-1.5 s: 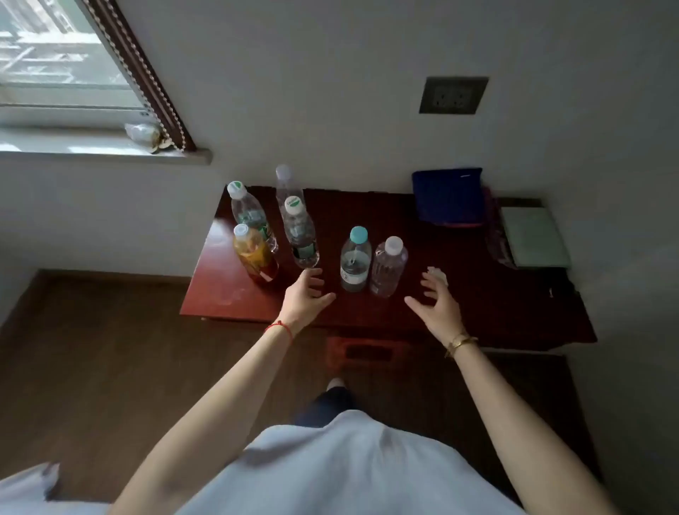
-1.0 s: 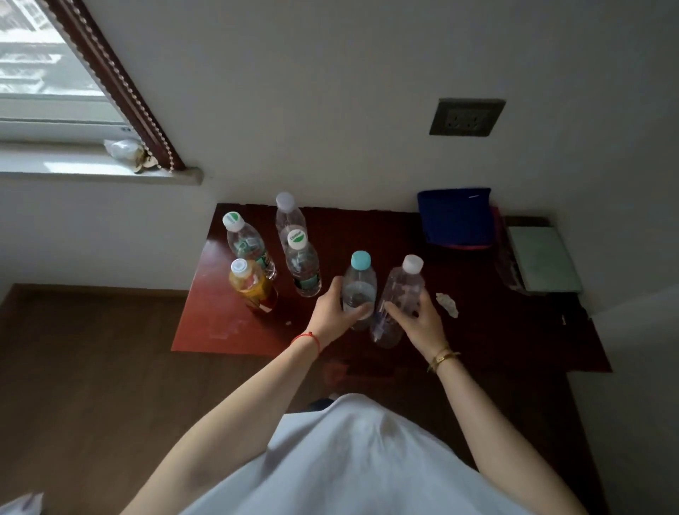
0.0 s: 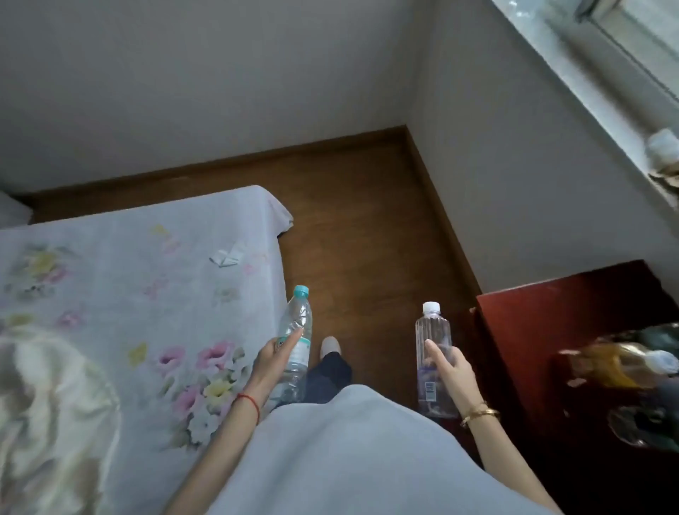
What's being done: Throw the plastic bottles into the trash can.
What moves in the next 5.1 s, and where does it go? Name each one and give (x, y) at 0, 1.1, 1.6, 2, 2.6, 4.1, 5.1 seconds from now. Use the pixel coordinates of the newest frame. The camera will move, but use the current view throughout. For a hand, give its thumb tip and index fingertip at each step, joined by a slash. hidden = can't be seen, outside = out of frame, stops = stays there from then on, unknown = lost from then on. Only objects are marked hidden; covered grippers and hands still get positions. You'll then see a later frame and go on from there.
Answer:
clear bottle with teal cap: (294, 344) (194, 93) (99, 73) (15, 81) outside outside outside
squarish clear bottle with purple label and white cap: (434, 361) (275, 60) (149, 10) (58, 25) outside outside outside
left hand: (299, 327)/(296, 342) (192, 81)/(204, 101) (94, 64)/(102, 80) (2, 71)/(21, 89) outside outside outside
right hand: (425, 344)/(428, 347) (265, 52)/(275, 65) (135, 4)/(150, 19) (39, 22)/(57, 37) outside outside outside

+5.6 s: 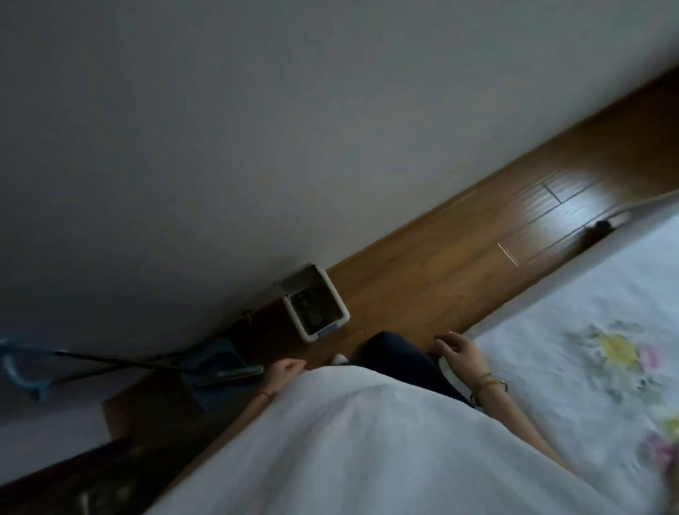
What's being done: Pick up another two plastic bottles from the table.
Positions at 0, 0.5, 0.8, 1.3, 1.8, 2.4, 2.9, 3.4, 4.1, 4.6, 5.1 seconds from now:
right hand: (436, 341)/(434, 342) (552, 311)/(545, 313) (609, 268)/(601, 271) outside outside outside outside outside outside outside outside

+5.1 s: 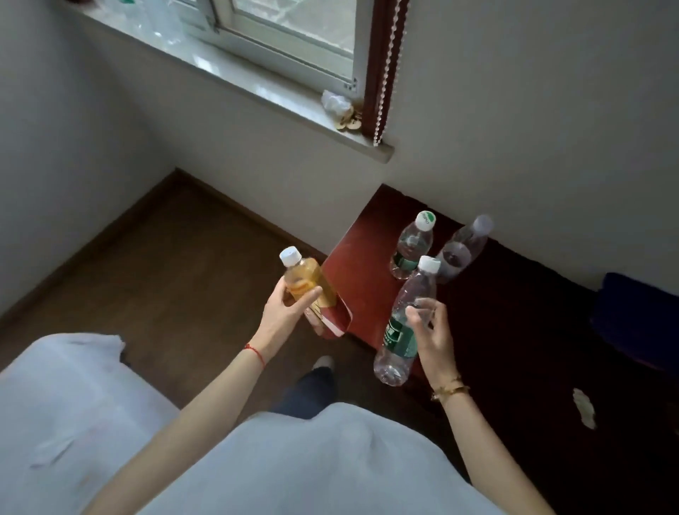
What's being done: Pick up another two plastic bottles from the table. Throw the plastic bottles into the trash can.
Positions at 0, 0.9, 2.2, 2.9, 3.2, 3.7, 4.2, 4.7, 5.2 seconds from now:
bottle with yellow and red label: (315, 292) outside outside outside outside hidden hidden outside outside
clear water bottle with green label: (406, 323) (131, 256) outside outside outside outside hidden outside outside
left hand: (321, 289)/(308, 271) outside outside outside outside unknown
right hand: (407, 312)/(411, 306) (113, 244)/(133, 249) outside outside outside outside unknown

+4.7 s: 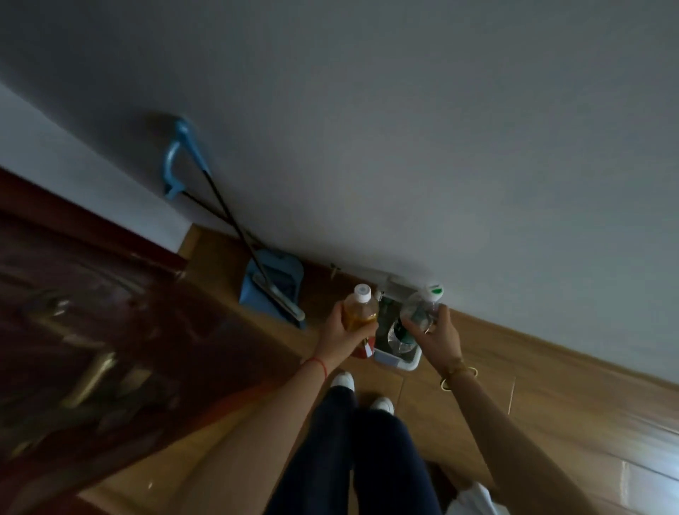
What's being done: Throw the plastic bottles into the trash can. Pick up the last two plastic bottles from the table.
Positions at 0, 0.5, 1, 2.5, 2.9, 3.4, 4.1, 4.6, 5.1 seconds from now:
bottle with yellow and red label: (362, 319) (385, 321) (399, 348) hidden hidden hidden hidden hidden hidden
clear water bottle with green label: (416, 319) (406, 329) (410, 338) hidden hidden hidden hidden hidden hidden
left hand: (380, 328)/(363, 306) (395, 333)/(385, 313) (377, 338)/(376, 332) outside outside outside outside unknown
right hand: (404, 322)/(424, 312) (394, 334)/(410, 322) (429, 369)/(433, 359) outside outside outside outside unknown

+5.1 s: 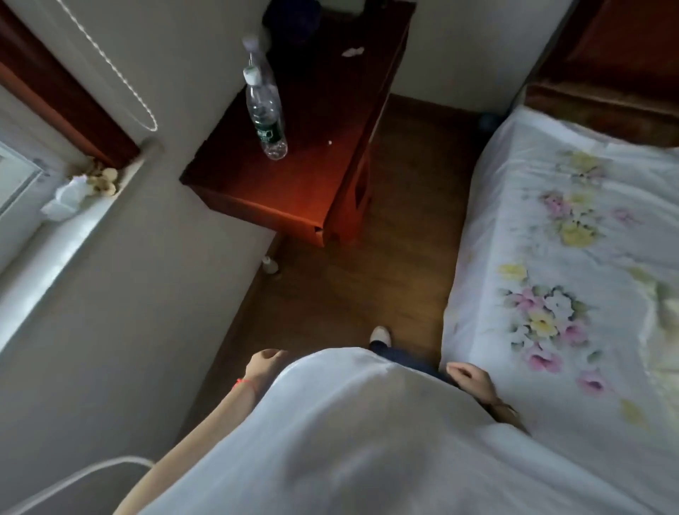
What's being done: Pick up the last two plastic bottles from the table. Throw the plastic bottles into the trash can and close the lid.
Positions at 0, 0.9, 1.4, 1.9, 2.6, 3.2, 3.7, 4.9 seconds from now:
clear water bottle with green label: (266, 115) (266, 115) (263, 120) (329, 182) (456, 355) outside outside outside
clear bottle with lavender cap and pale blue label: (260, 62) (260, 62) (265, 56) (335, 77) (345, 251) (247, 499) outside hidden
left hand: (291, 355)/(291, 361) (286, 132)/(259, 133) (283, 102)/(262, 112) (329, 157)/(327, 174) (452, 355)/(449, 352) outside outside outside
right hand: (447, 375)/(444, 374) (350, 98)/(349, 94) (271, 87)/(263, 77) (325, 96)/(320, 107) (337, 267)/(326, 269) (241, 513)/(235, 486) outside unknown

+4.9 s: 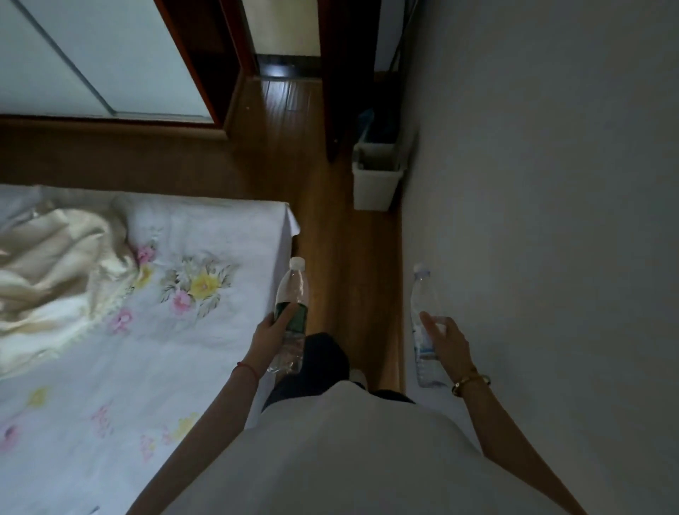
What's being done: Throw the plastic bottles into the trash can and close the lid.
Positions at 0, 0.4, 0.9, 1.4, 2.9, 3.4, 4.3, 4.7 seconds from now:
clear water bottle with green label: (291, 316) (286, 200) (287, 95) (336, 13) (379, 139) (367, 127) (366, 142) (362, 145)
clear bottle with lavender cap and pale blue label: (428, 327) (399, 208) (383, 106) (397, 50) (381, 155) (380, 148) (380, 148) hidden
grey hinged trash can lid: (402, 147) (402, 147) (402, 147) (402, 147) (402, 147) (402, 147) (391, 144) (380, 149)
left hand: (293, 304)/(292, 318) (289, 193)/(290, 208) (291, 85)/(287, 106) (342, 9)/(337, 26) (373, 146)/(387, 143) (376, 126)/(385, 126) (368, 156)/(371, 156) (358, 138)/(364, 138)
right hand: (424, 318)/(428, 321) (395, 197)/(400, 208) (378, 93)/(383, 110) (396, 35)/(398, 54) (375, 152)/(391, 156) (387, 144)/(398, 148) (385, 140)/(390, 139) (368, 146)/(373, 144)

